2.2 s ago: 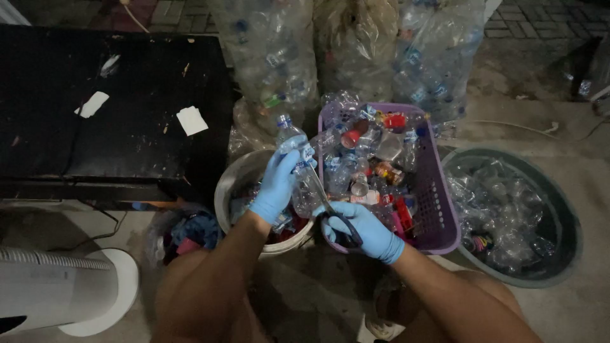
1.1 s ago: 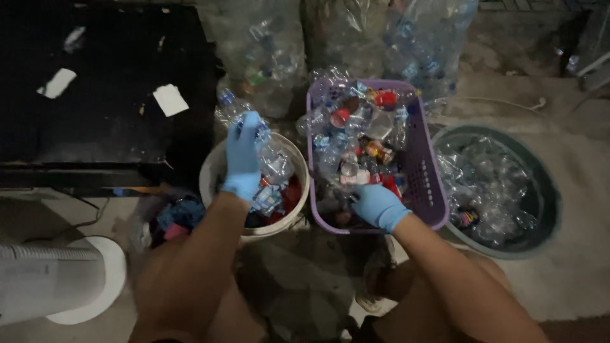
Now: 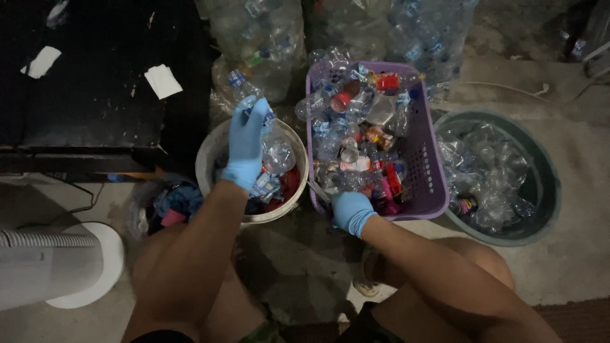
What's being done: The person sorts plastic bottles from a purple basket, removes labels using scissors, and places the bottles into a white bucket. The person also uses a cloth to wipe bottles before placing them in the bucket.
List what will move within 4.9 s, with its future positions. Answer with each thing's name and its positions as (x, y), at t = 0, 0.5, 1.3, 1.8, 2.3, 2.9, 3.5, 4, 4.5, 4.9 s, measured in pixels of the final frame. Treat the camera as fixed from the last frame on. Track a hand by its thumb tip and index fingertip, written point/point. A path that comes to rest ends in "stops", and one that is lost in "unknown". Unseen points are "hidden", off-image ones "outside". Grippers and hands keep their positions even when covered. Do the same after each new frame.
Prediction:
clear plastic water bottle: (259, 124) (262, 123) (313, 149) (337, 155) (339, 157) (340, 156) (333, 164) (334, 160) stops
dark-handled scissors: (331, 203) (332, 202) (345, 223) stops
blue and white bottle label: (264, 114) (268, 115) (318, 133) (339, 147) (343, 145) (345, 144) (333, 143) (329, 144) (334, 140) (330, 144)
left hand: (263, 101)/(253, 96) (264, 101)/(254, 96) (312, 125)/(319, 113) (339, 167)/(322, 138) (329, 152)/(329, 152) (328, 151)/(325, 150) (326, 144)/(322, 144) (314, 138)/(315, 138) (332, 149)/(323, 148) (321, 143)/(311, 131)
right hand: (335, 211)/(343, 208) (338, 214)/(343, 208) (332, 155)/(334, 127) (349, 142)/(345, 142) (350, 143)/(346, 145) (354, 141)/(349, 142) (337, 157)/(345, 127) (325, 181)/(341, 131) (328, 172)/(358, 122) (337, 173)/(350, 128)

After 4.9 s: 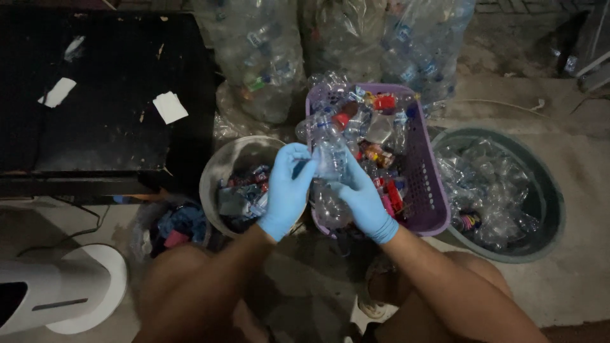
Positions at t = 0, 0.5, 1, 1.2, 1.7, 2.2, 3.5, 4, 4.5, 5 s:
left hand: (316, 161)/(306, 150) (316, 165)/(312, 157) (314, 164)/(313, 158) (321, 168)/(313, 159) (310, 163)/(311, 157) (315, 160)/(310, 157) (314, 162)/(313, 150) (323, 167)/(321, 159) (331, 171)/(322, 166) (317, 163)/(317, 157)
right hand: (332, 189)/(343, 146) (327, 194)/(336, 145) (330, 195)/(333, 151) (332, 194)/(335, 153) (342, 188)/(336, 151) (344, 182)/(351, 137) (342, 165)/(345, 149) (341, 166)/(338, 162) (331, 176)/(336, 160) (340, 176)/(336, 161)

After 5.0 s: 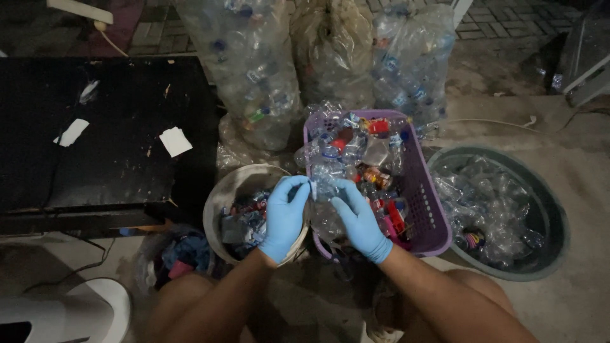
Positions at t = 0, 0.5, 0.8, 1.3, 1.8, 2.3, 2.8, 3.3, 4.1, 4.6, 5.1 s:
clear plastic water bottle: (328, 194) (331, 192) (330, 193) (331, 194) (330, 194) (332, 193) (330, 194) (326, 196) (322, 195) (308, 209) (316, 222)
blue and white bottle label: (316, 188) (311, 184) (312, 183) (313, 185) (311, 185) (315, 185) (312, 185) (307, 191) (255, 209) (270, 229) (270, 229)
left hand: (312, 187)/(311, 181) (311, 186)/(307, 178) (312, 186)/(305, 179) (308, 184)/(305, 178) (305, 183)/(301, 177) (313, 186)/(310, 182) (308, 185)/(306, 180) (307, 188)/(304, 182) (246, 204)/(250, 205) (266, 175)/(275, 165) (303, 167)/(317, 167)
right hand: (334, 198)/(330, 184) (339, 195)/(331, 183) (335, 197)/(327, 183) (337, 196)/(327, 183) (339, 198)/(327, 184) (342, 201)/(328, 188) (340, 201)/(328, 188) (331, 203)/(319, 189) (330, 199)/(323, 188) (323, 188)/(308, 187) (347, 232)/(293, 227)

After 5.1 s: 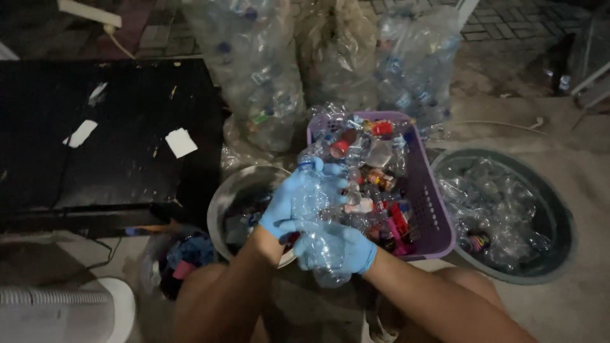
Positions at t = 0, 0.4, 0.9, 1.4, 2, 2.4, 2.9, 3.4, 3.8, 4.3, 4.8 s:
clear plastic water bottle: (318, 221) (310, 209) (303, 193) (309, 188) (306, 188) (308, 191) (312, 189) (308, 190) (307, 187) (378, 157) (447, 176)
left hand: (306, 166)/(319, 166) (298, 164)/(307, 155) (312, 164)/(302, 163) (314, 156)/(297, 153) (304, 151)/(305, 154) (305, 164)/(305, 170) (312, 162)/(309, 166) (302, 159)/(304, 158) (303, 169)/(303, 172) (295, 147)/(311, 143) (294, 219)/(286, 196)
right hand: (348, 231)/(295, 225) (323, 228)/(293, 222) (292, 222)/(298, 209) (307, 200)/(319, 194) (293, 208)/(295, 199) (309, 205)/(310, 205) (316, 206)/(314, 209) (303, 217)/(309, 212) (311, 207)/(310, 209) (387, 175)/(386, 163) (454, 182)/(448, 184)

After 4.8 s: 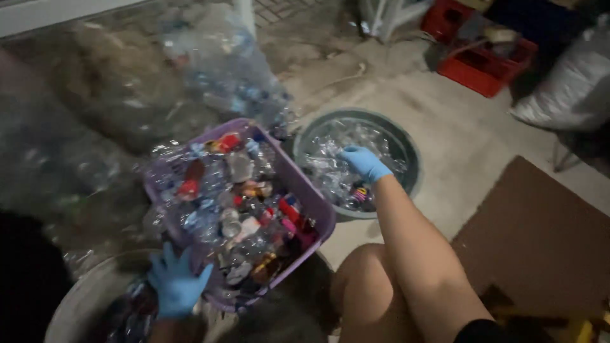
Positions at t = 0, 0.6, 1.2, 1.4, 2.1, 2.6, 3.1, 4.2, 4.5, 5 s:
clear plastic water bottle: (330, 152) (376, 161) (397, 173) (408, 173) stops
small bottle with orange label: (255, 191) (255, 191) (255, 191) (255, 191) (255, 191) (250, 149) (253, 149) outside outside outside
left hand: (209, 267)/(188, 248) (192, 257)/(176, 237) (223, 239)/(211, 221) (234, 233)/(222, 215) (235, 226)/(224, 209) (234, 222)/(225, 205) (235, 218)/(225, 203) (213, 251)/(185, 215) (189, 281)/(176, 237) (197, 266)/(182, 223)
right hand: (341, 153)/(338, 157) (379, 171)/(383, 173) (398, 179)/(404, 180) (403, 159)/(409, 164) (297, 162)/(301, 154) (288, 172)/(297, 163) (290, 168)/(298, 165) (211, 273)/(194, 240) (197, 265)/(184, 245) (215, 228)/(211, 236)

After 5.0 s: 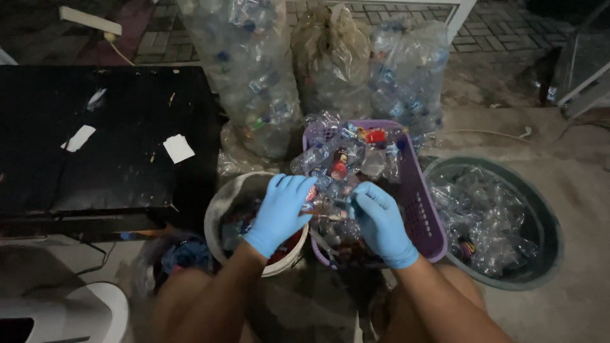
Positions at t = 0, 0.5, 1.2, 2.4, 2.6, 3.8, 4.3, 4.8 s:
dark-handled scissors: (332, 259) (332, 259) (332, 259) (332, 259) (332, 259) (327, 255) (343, 236) (327, 211)
small bottle with orange label: (316, 199) (319, 205) (312, 200) (311, 206) (313, 206) (283, 181) (281, 180) (269, 163)
left hand: (308, 217)/(317, 179) (320, 227)/(323, 196) (304, 212)/(304, 191) (303, 214)/(309, 195) (309, 211)/(312, 192) (276, 166)/(280, 169) (282, 165)/(279, 165) (268, 157)/(269, 154)
right hand: (357, 194)/(351, 198) (356, 181)/(336, 188) (352, 198)/(343, 187) (326, 212)/(334, 219) (322, 217)/(341, 221) (334, 266)/(341, 255) (345, 249)/(347, 239) (323, 213)/(313, 200)

